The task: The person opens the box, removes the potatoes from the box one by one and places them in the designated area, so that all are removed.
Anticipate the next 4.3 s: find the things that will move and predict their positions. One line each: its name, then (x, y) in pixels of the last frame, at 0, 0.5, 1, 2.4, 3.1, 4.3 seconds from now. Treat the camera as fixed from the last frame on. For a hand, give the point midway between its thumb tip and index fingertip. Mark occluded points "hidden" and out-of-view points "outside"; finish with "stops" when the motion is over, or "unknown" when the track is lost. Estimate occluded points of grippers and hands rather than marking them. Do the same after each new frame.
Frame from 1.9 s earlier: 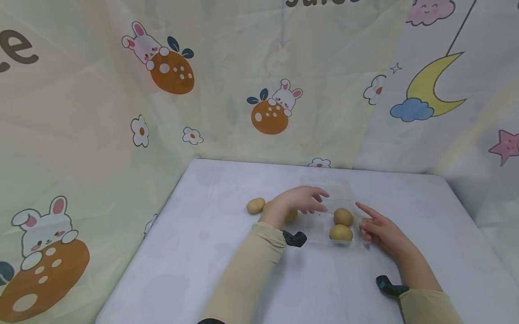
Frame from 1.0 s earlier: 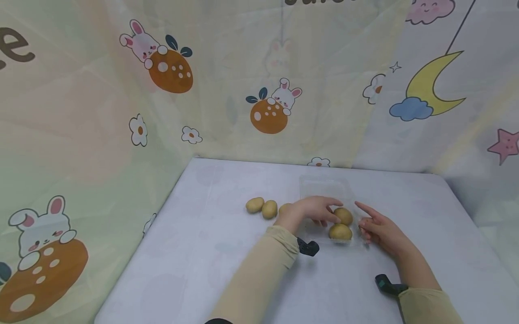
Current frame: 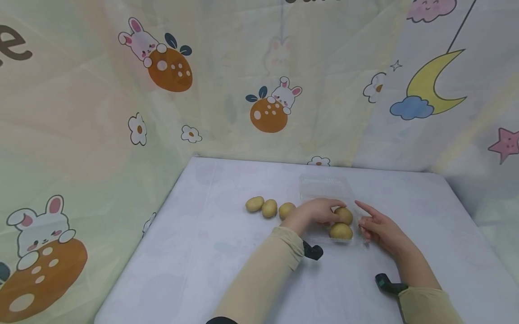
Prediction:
round brownish-yellow potato: (343, 216) (344, 216) (343, 215) (293, 188) (250, 189) (239, 199)
left hand: (349, 214) (350, 215) (350, 214) (296, 187) (252, 187) (240, 197)

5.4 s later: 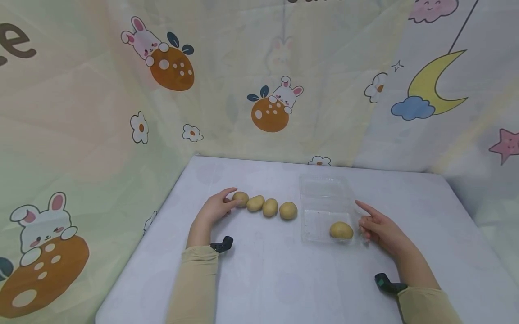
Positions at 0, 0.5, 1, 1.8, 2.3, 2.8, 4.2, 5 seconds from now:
oval yellow potato: (341, 231) (341, 231) (341, 231) (341, 231) (341, 231) (342, 231) (341, 220) (304, 204)
left hand: (240, 196) (249, 188) (289, 186) (333, 210) (344, 224) (346, 229) (345, 222) (308, 206)

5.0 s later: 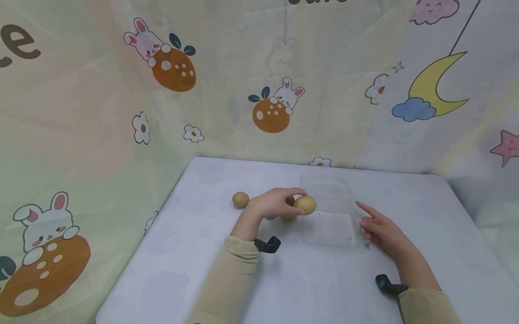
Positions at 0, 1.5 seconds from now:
oval yellow potato: (305, 204) (281, 228)
left hand: (309, 207) (284, 228)

